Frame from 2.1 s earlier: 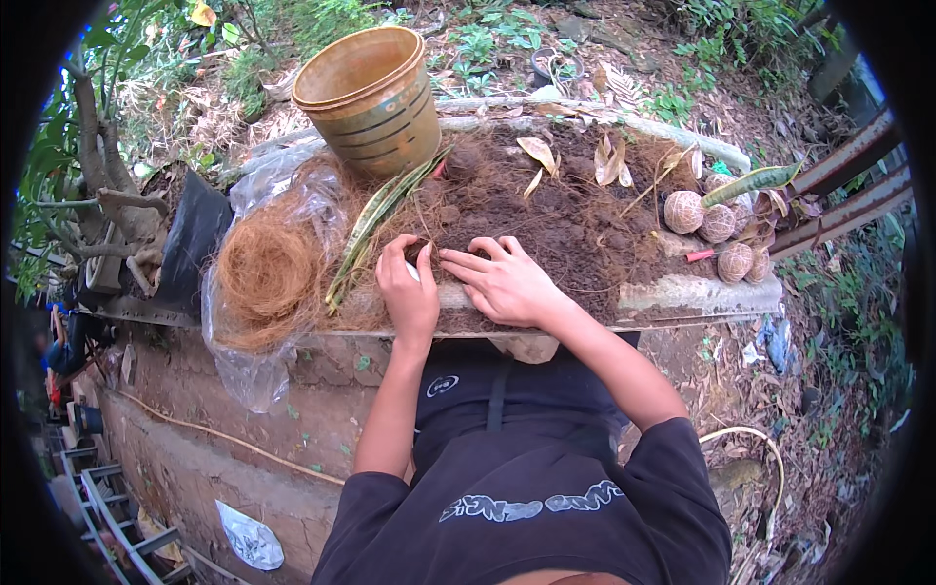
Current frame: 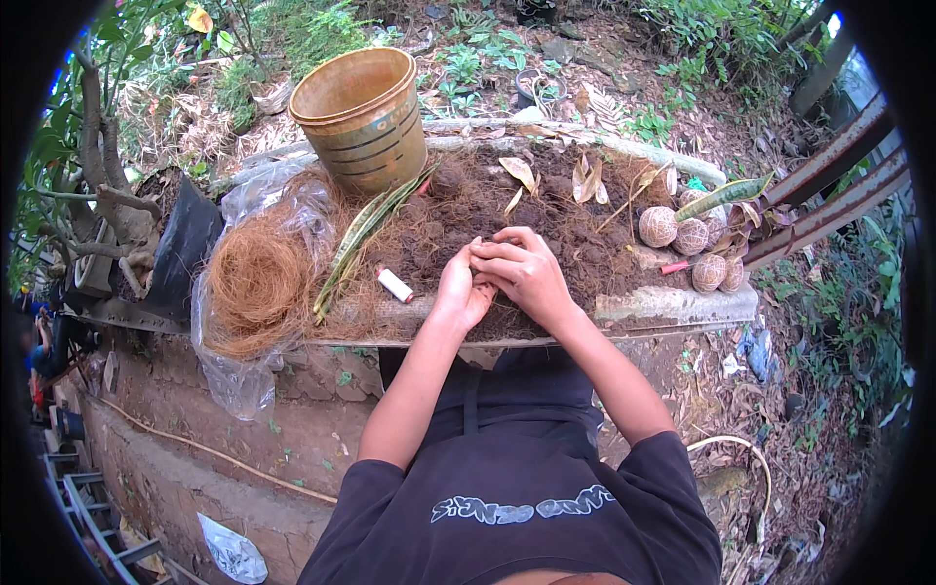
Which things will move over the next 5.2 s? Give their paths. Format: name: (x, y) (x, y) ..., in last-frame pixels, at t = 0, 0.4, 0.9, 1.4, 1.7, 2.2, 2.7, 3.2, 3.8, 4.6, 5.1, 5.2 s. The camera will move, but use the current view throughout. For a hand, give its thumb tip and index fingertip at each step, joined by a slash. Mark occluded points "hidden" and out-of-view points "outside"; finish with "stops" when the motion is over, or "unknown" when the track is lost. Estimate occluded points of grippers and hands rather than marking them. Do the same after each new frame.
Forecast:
hand-packed ball of dark soil: (480, 268) (472, 265) (472, 262) (465, 259) (440, 255) (428, 252) (435, 257) (440, 241) (479, 242) stops
round lump of brown soil: (452, 177) (452, 177) (452, 177) (452, 177) (452, 177) (452, 177) (453, 178) (475, 205) (499, 237) (498, 240) (511, 247) (513, 251)
left hand: (468, 242)/(485, 244) (462, 237)/(483, 235) (464, 222)/(476, 245) (446, 207)/(449, 249) (416, 206)/(429, 247) (410, 209)/(420, 247) (424, 217)/(432, 257) (437, 215)/(444, 211) (499, 232)/(485, 239) (474, 215)/(476, 245) (503, 234)/(484, 225) (493, 226)/(480, 227)
right hand: (485, 282)/(477, 264) (477, 272)/(469, 243) (492, 218)/(486, 204) (476, 281)/(484, 260) (495, 256)/(492, 259) (469, 203)/(477, 178) (463, 202)/(479, 175) (475, 222)/(482, 183) (491, 263)/(500, 220) (488, 255)/(503, 218) (501, 257)/(504, 226) (506, 262)/(508, 234)

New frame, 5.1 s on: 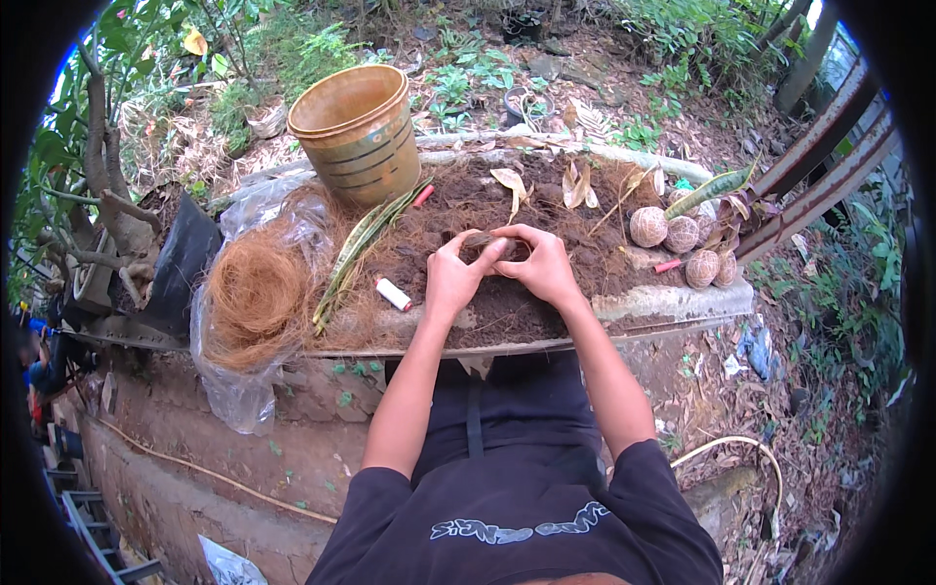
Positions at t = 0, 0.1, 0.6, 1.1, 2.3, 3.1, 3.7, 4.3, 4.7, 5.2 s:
hand-packed ball of dark soil: (480, 250) (481, 252) (470, 256) (471, 254) (469, 263) (458, 253) (447, 263) (460, 267) (470, 273) (467, 259)
left hand: (498, 242)/(479, 235) (487, 234)/(475, 238) (460, 234)/(466, 239) (463, 237)/(475, 238) (458, 229)/(474, 246) (467, 235)/(470, 238) (441, 234)/(459, 242) (444, 242)/(464, 239) (460, 239)/(485, 253) (449, 217)/(460, 250)
right hand: (497, 265)/(498, 235) (502, 270)/(503, 242) (489, 271)/(487, 231) (477, 273)/(476, 229) (474, 265)/(467, 240) (488, 279)/(488, 254) (492, 291)/(484, 263) (470, 284)/(456, 258) (486, 285)/(470, 271) (476, 279)/(473, 221)

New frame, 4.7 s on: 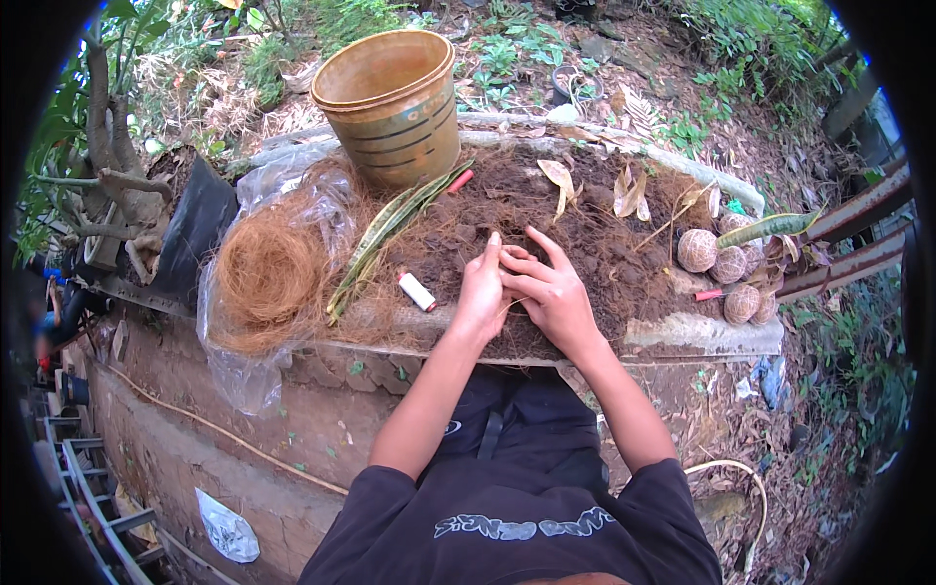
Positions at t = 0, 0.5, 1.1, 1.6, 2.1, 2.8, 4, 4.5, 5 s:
hand-packed ball of dark soil: (502, 273) (500, 260) (507, 260) (509, 256) (505, 252) (463, 223) (463, 267) (478, 272) (480, 277)
left hand: (495, 234)/(520, 253) (485, 209)/(494, 248) (497, 209)/(527, 251) (499, 206)/(529, 234) (485, 207)/(514, 237) (438, 163)/(450, 210) (459, 221)/(462, 253) (469, 232)/(486, 249) (472, 240)/(484, 251)
right hand: (517, 289)/(502, 273) (507, 283)/(513, 220) (501, 257)/(501, 224) (501, 247)/(502, 218) (491, 253)/(494, 221) (523, 240)/(529, 205) (516, 315)/(506, 295) (540, 305)/(523, 282) (540, 284)/(534, 258)

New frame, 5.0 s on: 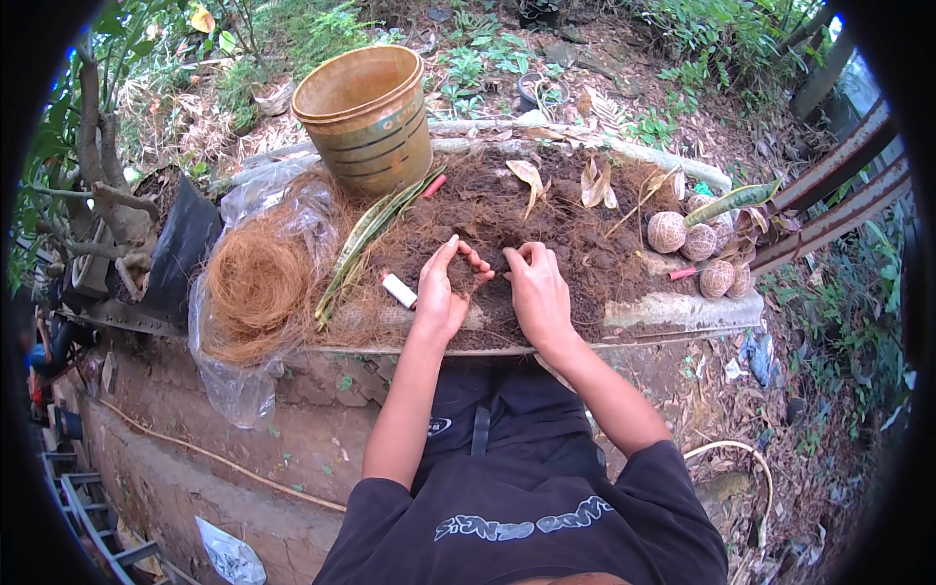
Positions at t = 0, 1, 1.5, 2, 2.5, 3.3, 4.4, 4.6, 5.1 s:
hand-packed ball of dark soil: (461, 273) (500, 255) (489, 251) (476, 250) (440, 245) (465, 254) (452, 248) (460, 253) (470, 275)
left hand: (450, 239)/(463, 249) (511, 239)/(513, 232) (474, 232)/(482, 228) (471, 233)/(481, 228) (441, 220)/(455, 216) (470, 228)/(481, 226) (444, 220)/(458, 220) (450, 223)/(467, 223) (450, 228)/(478, 247)
right hand: (519, 277)/(511, 253) (517, 253)/(515, 230) (513, 233)/(499, 227) (502, 239)/(510, 222) (497, 234)/(503, 211) (485, 257)/(483, 236) (512, 255)/(515, 243) (514, 255)/(516, 230) (474, 290)/(469, 266)

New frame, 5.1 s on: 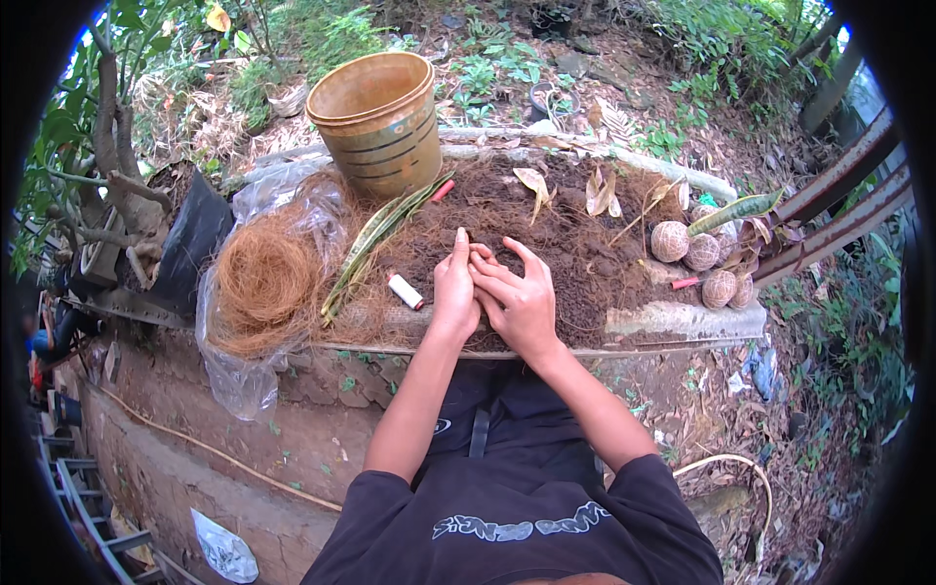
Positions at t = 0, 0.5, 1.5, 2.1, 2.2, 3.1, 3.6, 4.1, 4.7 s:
left hand: (457, 231)/(485, 251) (449, 230)/(480, 248) (470, 249)/(493, 266) (474, 236)/(502, 263) (474, 235)/(503, 262) (478, 247)/(490, 257) (474, 226)/(479, 258) (450, 222)/(458, 259) (452, 235)/(473, 265)
right hand: (479, 293)/(475, 269) (478, 289)/(478, 267) (472, 301)/(476, 237) (480, 267)/(477, 241) (480, 264)/(478, 238) (492, 282)/(486, 253) (473, 283)/(485, 231) (555, 237)/(550, 216) (558, 245)/(558, 225)

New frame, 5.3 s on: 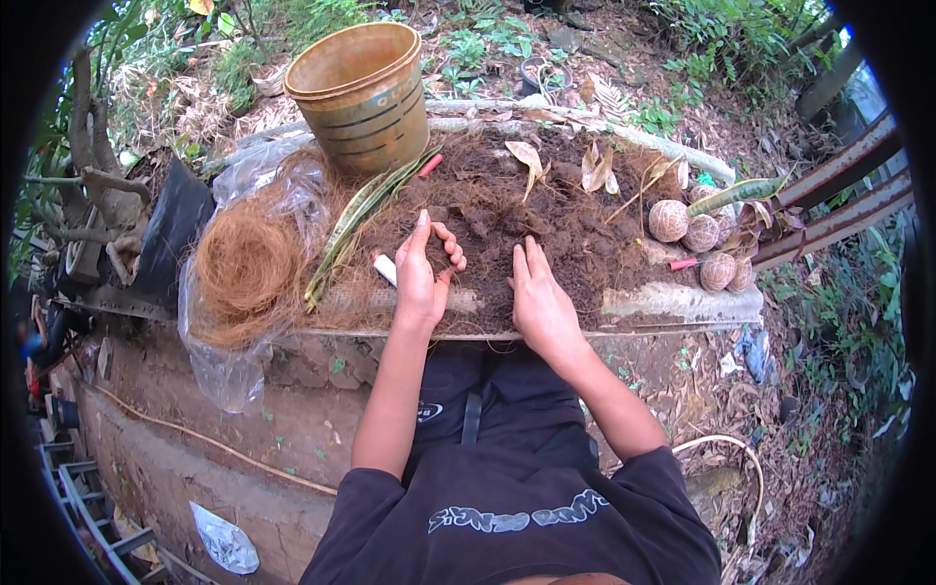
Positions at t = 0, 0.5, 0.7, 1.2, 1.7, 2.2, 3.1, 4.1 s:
hand-packed ball of dark soil: (437, 253) (433, 262) (434, 261) (435, 258) (430, 255) (444, 261) (479, 268) (487, 248)
left hand: (421, 215)/(439, 236) (423, 226)/(436, 241) (423, 227)/(435, 243) (421, 221)/(437, 238) (419, 221)/(429, 236) (425, 223)/(454, 232) (466, 225)/(487, 232) (492, 217)/(502, 227)
right hand: (514, 285)/(520, 251) (477, 292)/(467, 264) (477, 297)/(467, 272) (514, 290)/(498, 272) (482, 289)/(461, 265) (509, 277)/(493, 260) (486, 255)/(484, 242) (589, 208)/(587, 196)

